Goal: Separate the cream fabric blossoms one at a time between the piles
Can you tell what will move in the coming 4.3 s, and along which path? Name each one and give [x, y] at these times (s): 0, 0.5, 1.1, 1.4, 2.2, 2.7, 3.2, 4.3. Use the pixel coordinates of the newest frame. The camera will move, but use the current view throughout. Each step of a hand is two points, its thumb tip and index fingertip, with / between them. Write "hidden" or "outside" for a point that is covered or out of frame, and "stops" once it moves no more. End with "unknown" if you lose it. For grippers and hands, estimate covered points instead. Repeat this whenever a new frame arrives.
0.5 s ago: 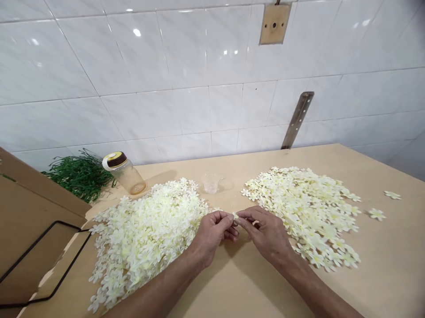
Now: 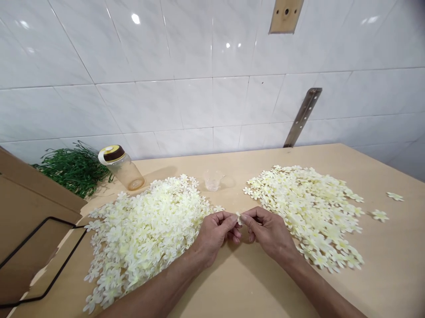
right hand: [244, 216]/[243, 224] [243, 215]/[244, 222] [245, 215]/[244, 223] [244, 215]/[241, 221] [242, 216]/[241, 220] [245, 214]/[245, 226] [243, 216]/[243, 225] [252, 197]/[252, 206]

